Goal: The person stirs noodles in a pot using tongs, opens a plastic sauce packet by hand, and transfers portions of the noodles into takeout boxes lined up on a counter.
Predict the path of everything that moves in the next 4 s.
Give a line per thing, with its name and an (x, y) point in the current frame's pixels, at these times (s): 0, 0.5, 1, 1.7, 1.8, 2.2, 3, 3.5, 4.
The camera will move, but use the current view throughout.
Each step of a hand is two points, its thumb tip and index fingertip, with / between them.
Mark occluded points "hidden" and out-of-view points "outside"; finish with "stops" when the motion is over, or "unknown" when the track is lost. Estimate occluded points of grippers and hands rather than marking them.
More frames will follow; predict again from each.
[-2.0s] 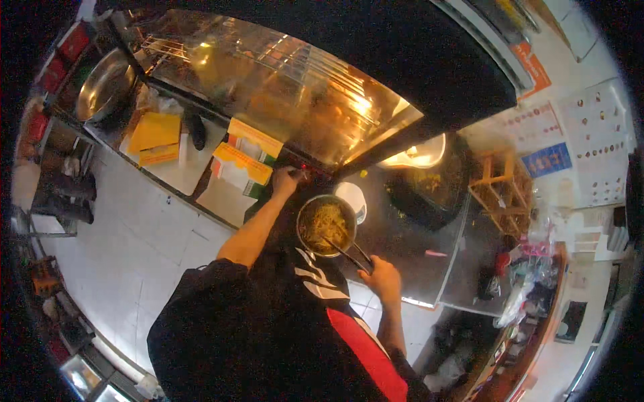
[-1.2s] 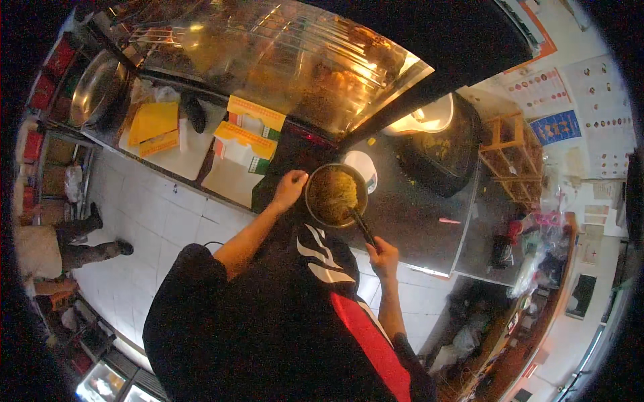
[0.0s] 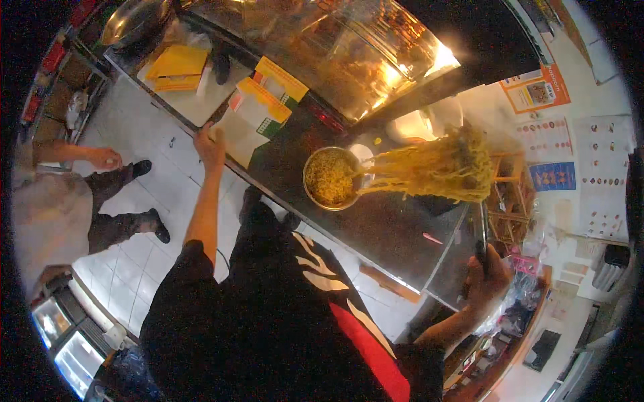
metal tongs with black handles: (482, 231) (471, 228) (529, 192) (276, 148) (275, 149) (257, 139) (251, 147) (266, 145) (350, 209)
yellow, green and white takeout box: (252, 123) (254, 127) (264, 131) (267, 131) (264, 131) stops
portion of yellow noodles: (443, 169) (428, 166) (445, 105) (254, 138) (251, 140) (249, 144) (246, 143) stops
left hand: (220, 130)/(211, 126) (221, 130)/(210, 120) (231, 142)/(225, 124) (231, 144)/(224, 129) (230, 143)/(224, 129) (235, 142)/(221, 128) (224, 142)/(220, 130) stops
right hand: (469, 257)/(481, 248) (460, 260)/(470, 249) (509, 245)/(526, 228) (298, 168)/(305, 158) (294, 166)/(301, 158) (273, 142)/(280, 142) (269, 151)/(276, 151) (287, 165)/(294, 159) (361, 226)/(372, 220)

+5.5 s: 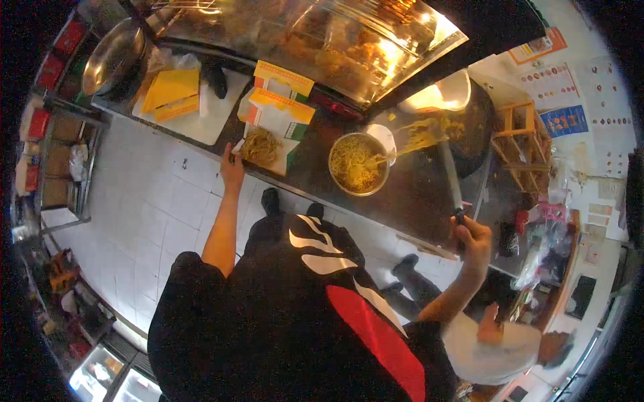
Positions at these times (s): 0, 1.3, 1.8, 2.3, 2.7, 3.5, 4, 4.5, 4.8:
metal tongs with black handles: (453, 183) (426, 187) (388, 193) (394, 195) (449, 183) (575, 153) (415, 122) (295, 156) (282, 151)
right hand: (459, 224)/(453, 219) (435, 224)/(432, 222) (402, 215)/(410, 209) (404, 219)/(403, 218) (454, 232)/(454, 222) (555, 220)/(552, 210) (444, 178)/(450, 160) (314, 167)/(320, 160) (303, 166)/(310, 160)

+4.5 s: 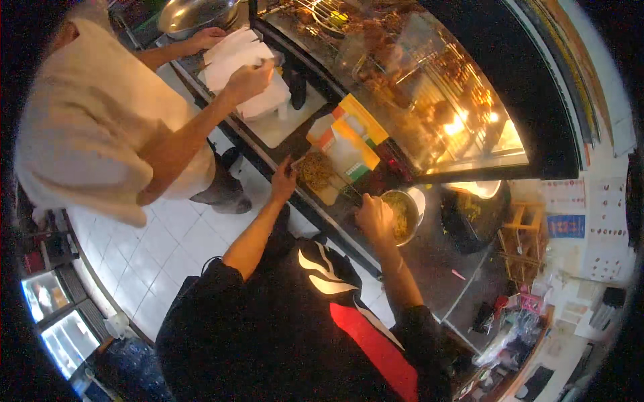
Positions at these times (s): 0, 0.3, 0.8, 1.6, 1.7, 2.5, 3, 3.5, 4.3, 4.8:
metal tongs with black handles: (345, 191) (337, 183) (335, 183) (396, 238) (393, 237) (474, 253) (527, 232) (350, 197) (345, 197) (396, 238)
right hand: (359, 207)/(366, 203) (351, 203)/(358, 200) (359, 196)/(365, 195) (404, 256)/(411, 256) (401, 258)/(403, 259) (469, 291)/(463, 286) (506, 288)/(508, 279) (357, 213)/(367, 205) (352, 218)/(363, 211) (394, 260)/(403, 257)

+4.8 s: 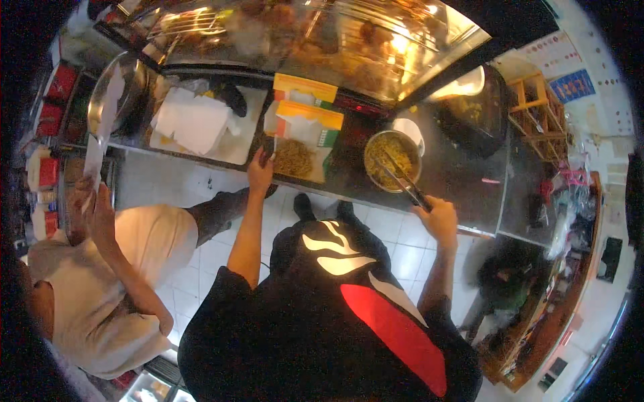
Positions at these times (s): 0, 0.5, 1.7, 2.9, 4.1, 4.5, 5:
metal tongs with black handles: (404, 184) (435, 186) (428, 148) (360, 183) (453, 194) (407, 178) (411, 188)
yellow, green and white takeout box: (302, 144) (308, 143) (305, 143) (296, 166) (456, 182) stops
yellow, green and white takeout box: (304, 92) (304, 92) (304, 92) (304, 92) (304, 92) (304, 92) (306, 111)
portion of yellow noodles: (292, 158) (292, 158) (292, 158) (284, 182) hidden (441, 193) (441, 193)
left hand: (275, 157)/(264, 147) (275, 163)/(263, 151) (274, 166)/(265, 154) (271, 180)/(270, 177) (435, 190)/(429, 178) (338, 186)/(336, 182) (265, 126)/(261, 121)
right hand: (412, 209)/(421, 201) (449, 213)/(443, 214) (457, 198)/(457, 191) (383, 212)/(387, 205) (461, 219)/(465, 206) (411, 192)/(418, 187) (417, 206)/(419, 201)

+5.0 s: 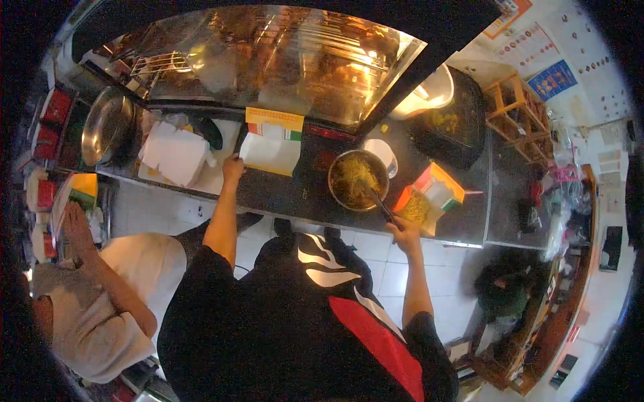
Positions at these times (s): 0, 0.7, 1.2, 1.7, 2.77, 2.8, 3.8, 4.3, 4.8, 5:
metal tongs with black handles: (382, 207) (450, 194) (473, 185) (432, 173) (312, 181) (314, 184) (387, 199) (465, 189) (335, 206) (340, 209)
yellow, green and white takeout box: (272, 143) (292, 173) (298, 176) stops
portion of yellow noodles: hidden (402, 162) (425, 145) (366, 143) (293, 188) stops
left hand: (241, 158)/(238, 153) (267, 198)/(264, 190) (278, 198)/(275, 191) (283, 200)/(279, 192) (284, 199)/(280, 190) (285, 199)/(282, 191) (281, 200)/(276, 192) stops
right hand: (389, 224)/(392, 219) (455, 236)/(456, 225) (478, 234)/(478, 224) (443, 221)/(445, 209) (332, 189)/(337, 188) (332, 189)/(337, 188) (410, 224)/(415, 223) (476, 240)/(477, 228) (357, 223)/(365, 211) (359, 228)/(371, 222)

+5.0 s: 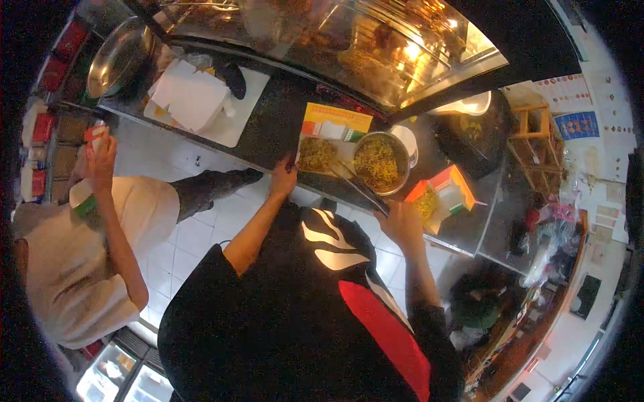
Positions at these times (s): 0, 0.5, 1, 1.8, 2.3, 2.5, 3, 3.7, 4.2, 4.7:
metal tongs with black handles: (361, 188) (350, 186) (421, 204) (355, 194) (337, 188) (325, 200) (341, 194) (377, 199) (366, 189) (346, 197)
right hand: (376, 211)/(389, 208) (355, 211)/(360, 217) (417, 243)/(411, 244) (366, 221)/(374, 225) (343, 217)/(347, 223) (333, 229)/(339, 234) (341, 220)/(352, 226) (384, 220)/(394, 216) (378, 222)/(384, 213) (355, 218)/(366, 213)

